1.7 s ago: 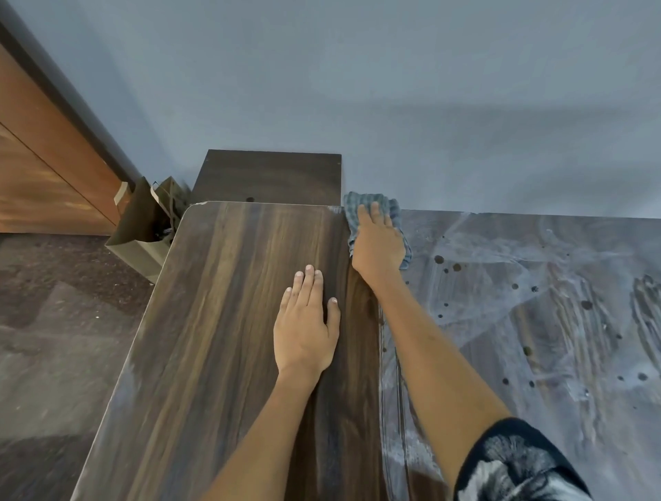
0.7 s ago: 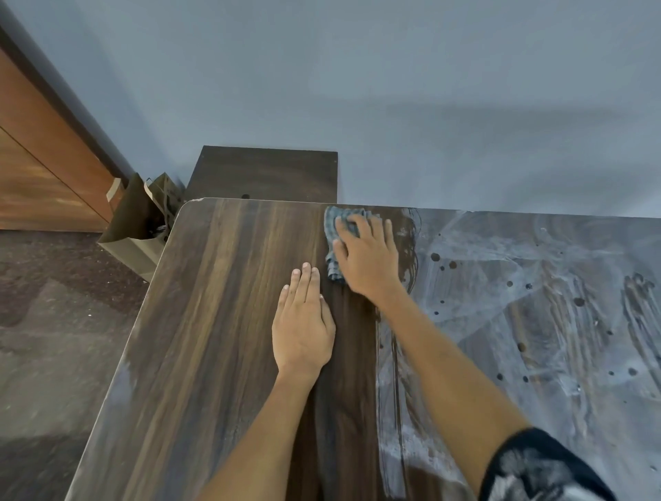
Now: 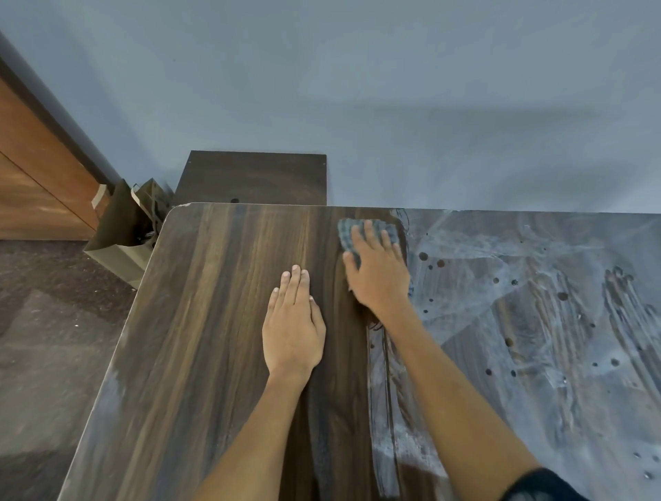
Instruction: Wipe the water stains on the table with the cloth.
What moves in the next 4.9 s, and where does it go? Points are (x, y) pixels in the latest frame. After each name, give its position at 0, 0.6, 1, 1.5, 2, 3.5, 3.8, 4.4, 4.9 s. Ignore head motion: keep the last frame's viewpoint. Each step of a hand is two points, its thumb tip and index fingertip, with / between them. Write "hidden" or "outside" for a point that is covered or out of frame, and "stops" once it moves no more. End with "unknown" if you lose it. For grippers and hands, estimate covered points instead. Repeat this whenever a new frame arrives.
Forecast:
blue checked cloth: (372, 250) (383, 262) (364, 328) (406, 329) (415, 335) outside outside outside outside
left hand: (307, 294)/(300, 266) (306, 296)/(300, 268) (306, 298)/(299, 269) (306, 318)/(303, 288) (305, 359)/(303, 327) outside outside outside outside
right hand: (349, 249)/(359, 222) (362, 261)/(368, 236) (335, 332)/(335, 307) (376, 327)/(390, 304) (398, 335)/(405, 303) outside outside outside outside

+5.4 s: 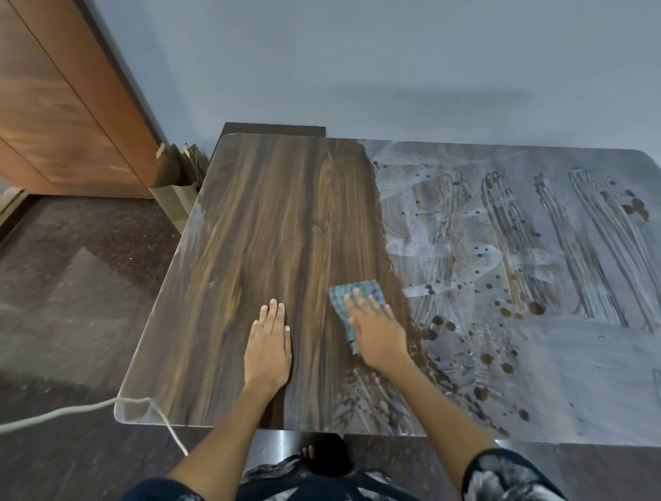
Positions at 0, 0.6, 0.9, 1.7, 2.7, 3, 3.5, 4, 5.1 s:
blue checked cloth: (358, 310) (325, 361) (404, 363) (414, 386) (397, 309) (394, 266) (391, 187) (385, 154) (372, 151)
left hand: (286, 324)/(277, 304) (284, 351)/(278, 325) (281, 359)/(276, 333) (310, 360)/(310, 322) (366, 302)/(363, 277) (374, 271)/(366, 244) (374, 200)/(370, 182) (374, 178)/(368, 166) (370, 179)/(366, 173)
right hand: (356, 313)/(349, 287) (316, 389)/(315, 345) (387, 371)/(396, 341) (403, 396)/(406, 363) (391, 359)/(383, 311) (381, 297)/(380, 261) (378, 189)/(380, 168) (377, 154)/(375, 140) (359, 158)/(362, 135)

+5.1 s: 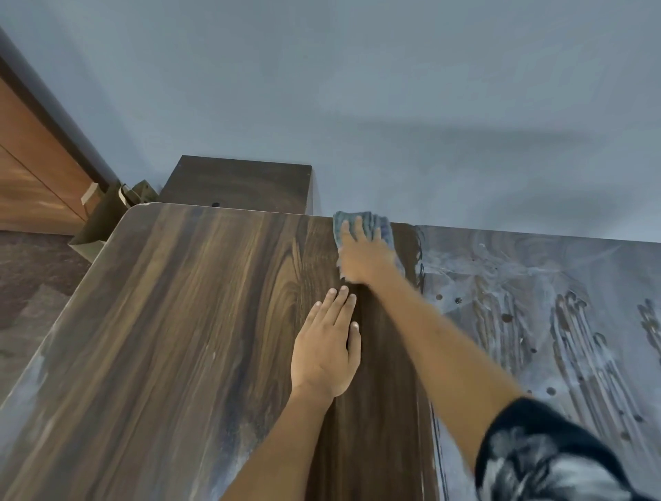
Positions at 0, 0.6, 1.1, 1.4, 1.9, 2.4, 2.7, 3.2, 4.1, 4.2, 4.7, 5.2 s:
blue checked cloth: (365, 242) (381, 274) (400, 291) (414, 350) (391, 379) (422, 450) (388, 414) (467, 483) outside outside outside outside
left hand: (355, 318)/(352, 292) (352, 319)/(350, 289) (341, 328)/(347, 295) (338, 335)/(344, 299) (344, 389)/(336, 350) (341, 438)/(330, 400) (345, 463)/(331, 419) outside/(323, 454) outside outside outside outside
right hand: (344, 254)/(351, 215) (374, 273)/(374, 244) (393, 294)/(397, 260) (379, 346)/(406, 307) (360, 388)/(366, 334) (376, 436)/(415, 395) (371, 436)/(366, 383) (440, 476)/(467, 447) outside outside outside outside

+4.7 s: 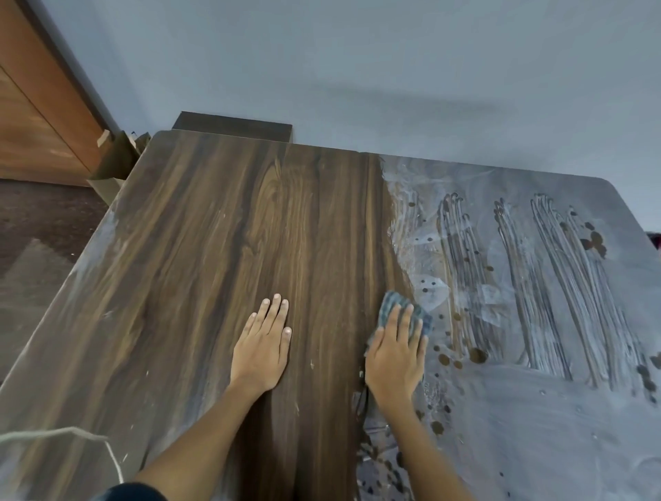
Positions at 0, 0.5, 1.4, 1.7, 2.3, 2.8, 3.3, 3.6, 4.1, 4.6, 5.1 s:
blue checked cloth: (403, 326) (343, 308) (369, 351) (413, 417) (419, 419) (352, 453) (442, 352) (427, 300) (409, 202) (426, 171) (417, 164)
left hand: (286, 326)/(278, 301) (287, 332)/(278, 306) (290, 377)/(275, 344) (289, 389)/(275, 358) (291, 425)/(280, 391) (302, 430)/(284, 395) (376, 367)/(363, 336) (407, 315)/(383, 285) (387, 228)/(379, 219) (386, 216)/(379, 213) (387, 212)/(380, 209)
right hand: (382, 328)/(397, 312) (328, 310)/(330, 283) (359, 355)/(355, 323) (392, 437)/(395, 400) (401, 429)/(405, 391) (331, 478)/(321, 424) (429, 368)/(417, 349) (412, 312)/(401, 297) (396, 199)/(397, 181) (415, 165)/(425, 154) (405, 159)/(412, 143)

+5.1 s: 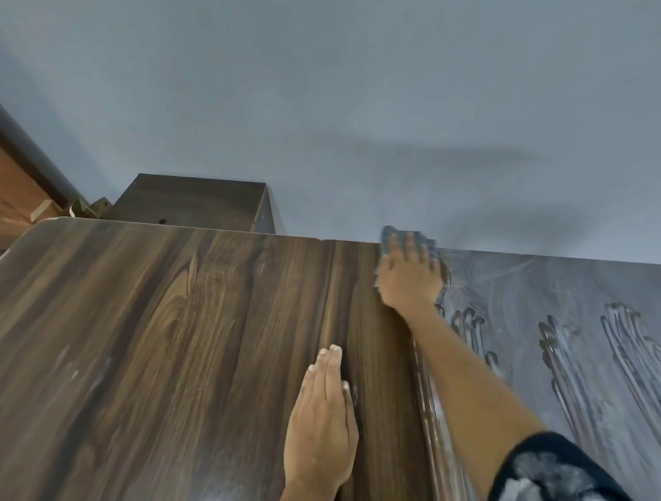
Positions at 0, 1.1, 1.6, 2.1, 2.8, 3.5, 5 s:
blue checked cloth: (407, 259) (374, 337) (410, 409) (485, 459) (520, 495) outside outside
left hand: (343, 375)/(340, 351) (355, 394)/(331, 347) (349, 437)/(338, 383) (339, 475)/(344, 428) outside/(335, 479) outside outside
right hand: (386, 252)/(397, 226) (356, 340)/(353, 306) (368, 394)/(385, 353) (450, 448)/(475, 407) (487, 495)/(502, 441) outside/(501, 474) outside

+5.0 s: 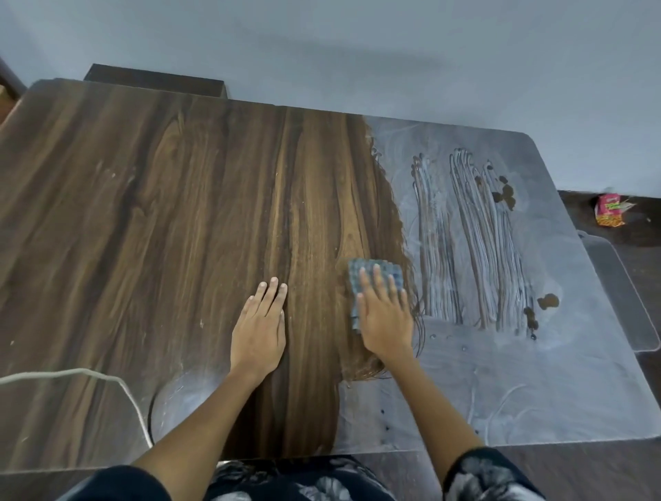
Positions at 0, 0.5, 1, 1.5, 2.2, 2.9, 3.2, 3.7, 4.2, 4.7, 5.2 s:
blue checked cloth: (376, 291) (327, 342) (392, 367) (370, 357) (359, 385) (341, 350) (413, 350) (392, 272) (402, 190) (395, 142) (399, 148)
left hand: (280, 310)/(279, 288) (279, 318)/(279, 295) (275, 336)/(274, 310) (277, 382)/(271, 351) (276, 399)/(268, 369) (294, 351)/(294, 322) (317, 329)/(320, 304) (358, 273)/(351, 254) (378, 205)/(369, 187) (376, 160)/(371, 145) (362, 166)/(364, 151)
right hand: (361, 291)/(366, 267) (309, 355)/(307, 329) (369, 376)/(375, 341) (356, 361)/(355, 328) (346, 391)/(342, 354) (326, 363)/(323, 332) (392, 358)/(404, 329) (381, 282)/(379, 257) (390, 194)/(390, 175) (383, 140)/(385, 125) (393, 152)/(389, 138)

